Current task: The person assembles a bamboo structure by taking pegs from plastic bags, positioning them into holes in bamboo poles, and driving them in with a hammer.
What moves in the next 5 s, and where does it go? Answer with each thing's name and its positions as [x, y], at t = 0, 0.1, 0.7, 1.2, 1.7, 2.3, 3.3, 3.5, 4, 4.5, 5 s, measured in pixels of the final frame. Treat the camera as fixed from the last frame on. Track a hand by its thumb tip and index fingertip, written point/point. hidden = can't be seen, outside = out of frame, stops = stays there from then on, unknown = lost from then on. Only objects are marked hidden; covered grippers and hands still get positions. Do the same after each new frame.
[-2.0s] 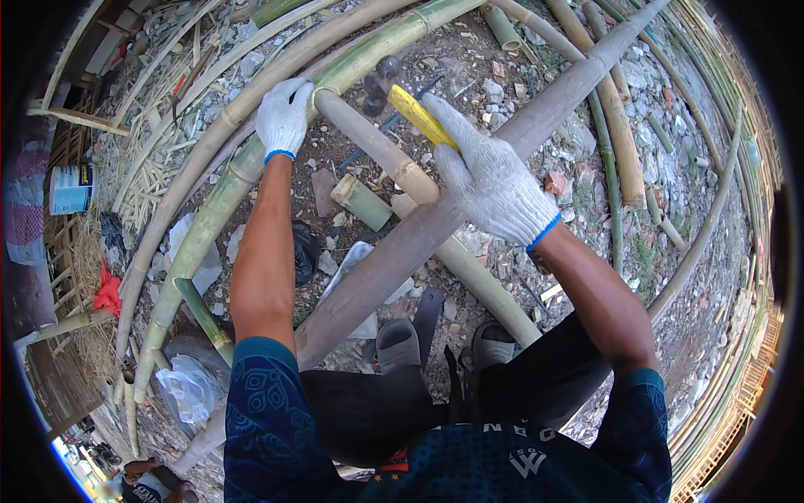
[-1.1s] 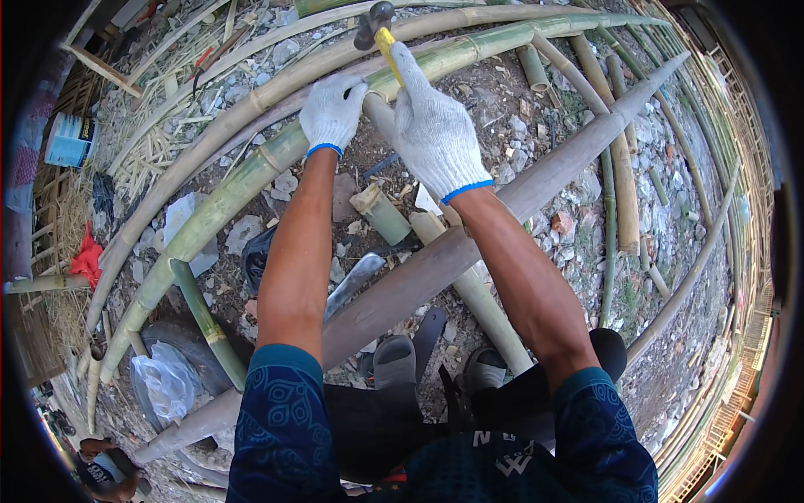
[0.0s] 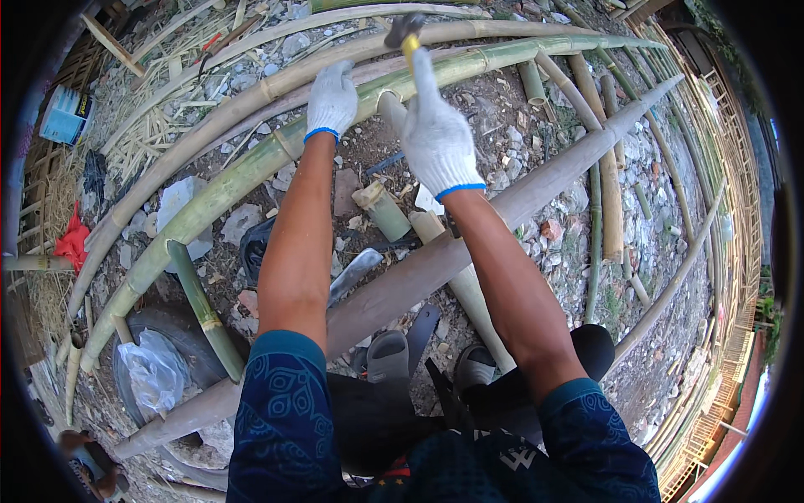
yellow-handled hammer: [412, 53] [398, 73] [549, 170] [603, 225] [587, 233] [603, 238] [645, 187] [646, 171] [643, 151] [632, 145] [630, 130]
black plastic bag: [256, 251] [256, 251] [256, 251] [304, 248] [297, 251] stops
left hand: [342, 80]/[346, 65] [344, 80]/[348, 67] [306, 138]/[313, 152] [290, 249]/[282, 242] [286, 249]/[282, 243] [274, 239]/[274, 236] [267, 200]/[268, 176] [335, 178]/[335, 158] [588, 129]/[583, 126] [584, 133]/[576, 128] [586, 134]/[576, 130]
right hand: [397, 106]/[426, 56] [392, 112]/[416, 60] [544, 184]/[539, 154] [600, 238]/[597, 216] [586, 246]/[588, 222] [609, 249]/[603, 225] [636, 192]/[630, 195] [639, 175]/[640, 168] [645, 164]/[646, 144] [635, 164]/[635, 136] [635, 157]/[634, 130]

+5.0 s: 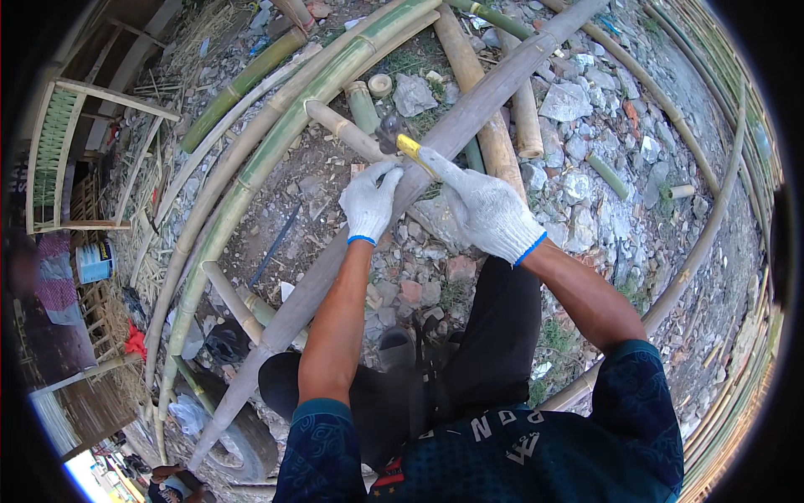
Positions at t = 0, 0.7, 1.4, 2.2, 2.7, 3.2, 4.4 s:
yellow-handled hammer: [417, 153] [415, 158] [413, 165] [462, 178] [446, 183] stops
black plastic bag: [227, 341] [227, 341] [227, 341] [230, 339] [190, 347] [211, 217] [338, 218]
left hand: [396, 171]/[391, 166] [371, 166]/[370, 154] [368, 164]/[358, 149] [233, 317]/[217, 340] [154, 344]/[158, 346] [174, 227]/[174, 210] [289, 225]/[289, 214]
right hand: [450, 190]/[428, 147] [449, 195]/[422, 157] [447, 197]/[428, 156] [470, 203]/[465, 165] [456, 209]/[450, 172] [449, 213]/[446, 173] [419, 203]/[414, 164]

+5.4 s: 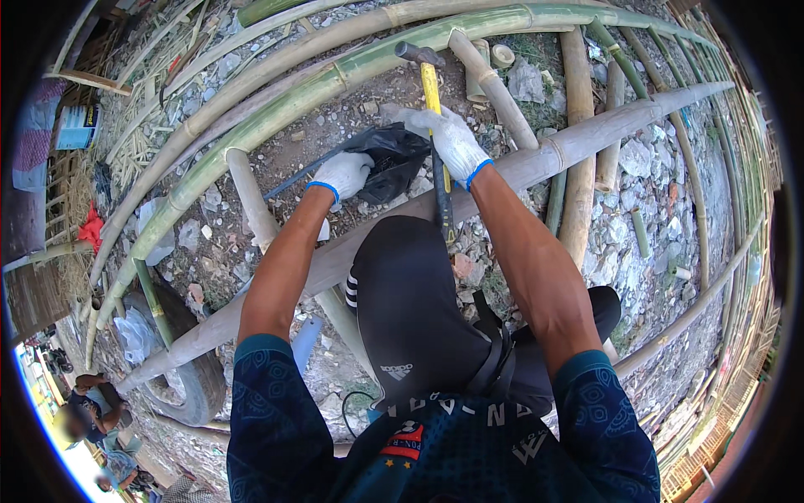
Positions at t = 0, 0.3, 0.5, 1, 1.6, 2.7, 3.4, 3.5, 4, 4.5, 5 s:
yellow-handled hammer: [435, 113] [449, 118] [434, 119] [446, 115] [436, 113] [560, 252] [541, 216] [542, 200] [496, 38] [487, 41] [498, 35]
black plastic bag: [389, 161] [384, 165] [389, 185] [397, 157] [388, 164] [406, 165] stops
left hand: [369, 173]/[377, 163] [387, 179]/[379, 164] [396, 166]/[397, 165] [396, 158]/[388, 150] [374, 147]/[366, 148] [336, 184]/[335, 187] [442, 27]/[439, 24] [442, 28]/[438, 26] [448, 27]/[443, 27] [445, 28]/[440, 28] [426, 22]/[428, 8]
right hand: [416, 116]/[406, 111] [430, 122]/[425, 119] [421, 123]/[408, 117] [428, 115]/[417, 115] [416, 122]/[407, 117] [553, 256]/[548, 259] [542, 247]/[545, 247] [544, 231]/[547, 229] [507, 77]/[520, 41] [498, 75]/[506, 43] [508, 69]/[517, 35]

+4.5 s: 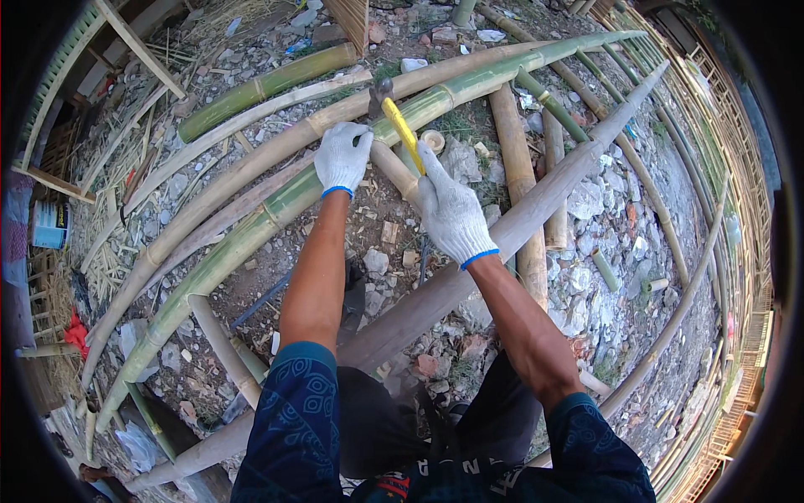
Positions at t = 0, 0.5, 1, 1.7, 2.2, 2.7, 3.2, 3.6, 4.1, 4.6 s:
yellow-handled hammer: [411, 142] [419, 136] [402, 125] [600, 354] [579, 468] [666, 414] [662, 236] [632, 211] [631, 195] [631, 195]
black plastic bag: [353, 292] [353, 292] [353, 292] [353, 292] [333, 299] [645, 166] [619, 190] [626, 164] [601, 177] [599, 183]
left hand: [370, 132]/[366, 131] [350, 128]/[350, 111] [342, 133]/[333, 107] [343, 236]/[317, 218] [278, 277]/[285, 278] [557, 153]/[542, 164] [593, 180]/[586, 195] [611, 177]/[595, 177] [588, 195]/[579, 184] [588, 205]/[577, 192]
right hand: [425, 186]/[429, 145] [433, 180]/[437, 137] [421, 179]/[418, 137] [586, 376]/[592, 359] [570, 482]/[565, 477] [665, 432]/[657, 436] [669, 251]/[667, 243] [639, 220]/[637, 207] [600, 201]/[600, 197] [592, 179]/[587, 177]

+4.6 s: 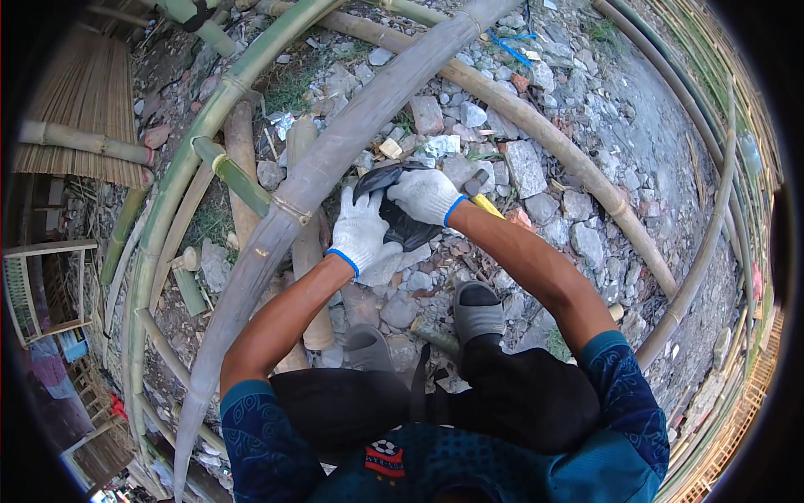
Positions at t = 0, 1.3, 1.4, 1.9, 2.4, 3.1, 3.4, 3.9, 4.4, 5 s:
yellow-handled hammer: [489, 207] [489, 207] [497, 209] [515, 195] [197, 98] [207, 113] [205, 112] [208, 121] [264, 92] [507, 187]
left hand: [396, 248]/[380, 229] [326, 169]/[328, 162] [249, 143]/[251, 136] [190, 139]/[190, 134] [196, 132]/[197, 129] [194, 132]/[194, 131] [189, 138]/[188, 134] [189, 143]/[186, 134] [186, 139]/[179, 127] [410, 194]/[411, 191]
right hand: [402, 198]/[396, 197] [451, 203]/[456, 180] [503, 213]/[511, 189] [520, 220]/[524, 204] [223, 106]/[239, 93] [227, 127]/[243, 118] [224, 126]/[239, 116] [228, 127]/[242, 116] [291, 105]/[313, 90] [513, 209]/[530, 214]

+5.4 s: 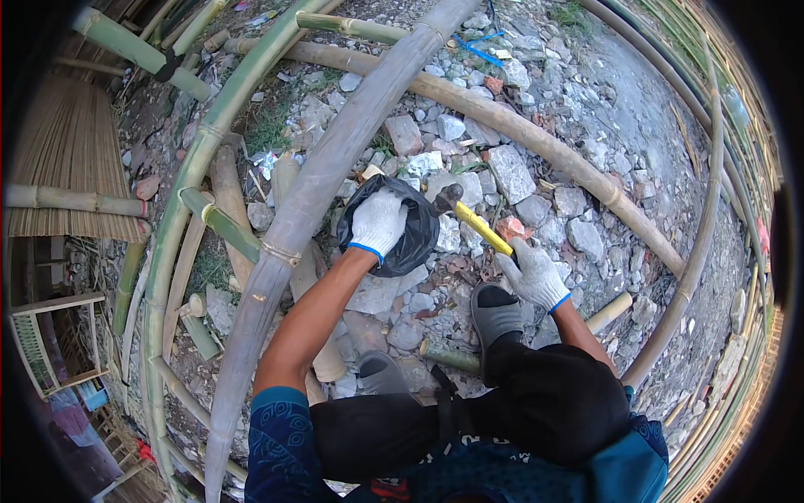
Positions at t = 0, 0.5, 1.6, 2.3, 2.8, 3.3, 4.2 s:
yellow-handled hammer: [490, 235] [490, 223] [426, 223] [449, 227] [416, 201] [323, 226] [291, 215]
black plastic bag: [394, 226] [382, 257] [390, 245] [394, 242] [384, 252] stops
left hand: [402, 208]/[397, 201] [392, 257]/[386, 240] [386, 245]/[376, 249] [374, 256]/[370, 254] [246, 274]/[248, 262] [261, 255]/[260, 246] [266, 258]/[265, 249]
right hand: [499, 257]/[510, 250] [499, 243]/[503, 238] [426, 248]/[433, 240] [449, 256]/[452, 242] [433, 245]/[411, 212] [352, 263]/[351, 231] [324, 253]/[339, 232]

